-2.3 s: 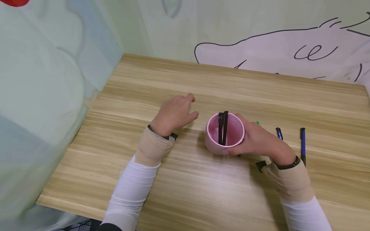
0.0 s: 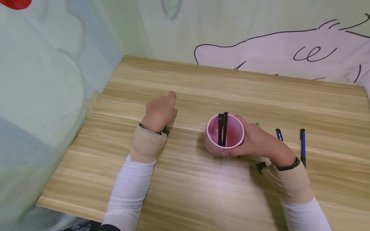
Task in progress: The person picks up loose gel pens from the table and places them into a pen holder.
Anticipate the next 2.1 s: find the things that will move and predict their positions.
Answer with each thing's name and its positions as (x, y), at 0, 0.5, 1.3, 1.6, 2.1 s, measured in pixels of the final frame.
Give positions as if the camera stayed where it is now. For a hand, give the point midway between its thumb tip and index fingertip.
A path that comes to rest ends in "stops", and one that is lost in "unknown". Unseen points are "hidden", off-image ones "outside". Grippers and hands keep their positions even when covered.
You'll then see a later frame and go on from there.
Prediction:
left hand: (169, 104) (166, 107) (165, 111) stops

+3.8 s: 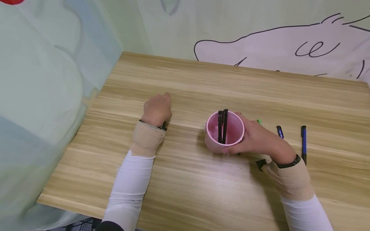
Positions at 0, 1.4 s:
black gel pen: (165, 123) (173, 115)
left hand: (161, 109) (172, 102)

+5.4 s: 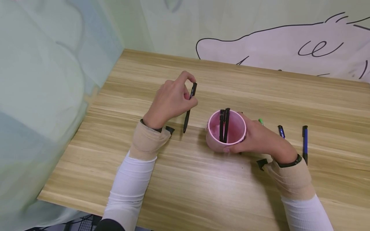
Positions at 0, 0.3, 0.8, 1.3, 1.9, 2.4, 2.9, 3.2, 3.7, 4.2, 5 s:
black gel pen: (190, 108) (192, 107) (194, 106) (198, 105) (200, 103) (203, 102) (206, 101) (207, 100) (208, 100) (209, 100) (212, 104)
left hand: (186, 91) (187, 89) (189, 88) (192, 86) (194, 84) (196, 82) (197, 81) (198, 81) (199, 81) (200, 82) (205, 88)

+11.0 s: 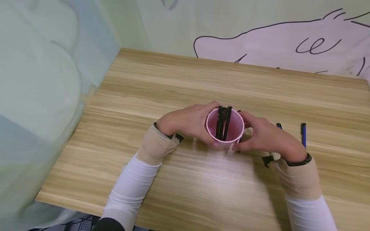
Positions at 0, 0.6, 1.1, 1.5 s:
right hand: (224, 134) (227, 135) (230, 130) (231, 129)

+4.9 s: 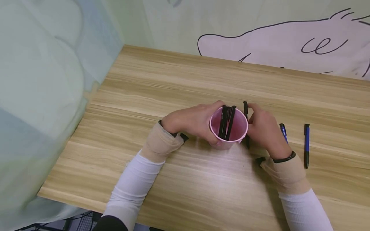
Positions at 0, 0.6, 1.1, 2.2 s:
black gel pen: (247, 124) (251, 119) (253, 113) (255, 110)
right hand: (235, 113) (241, 106) (246, 102) (251, 98)

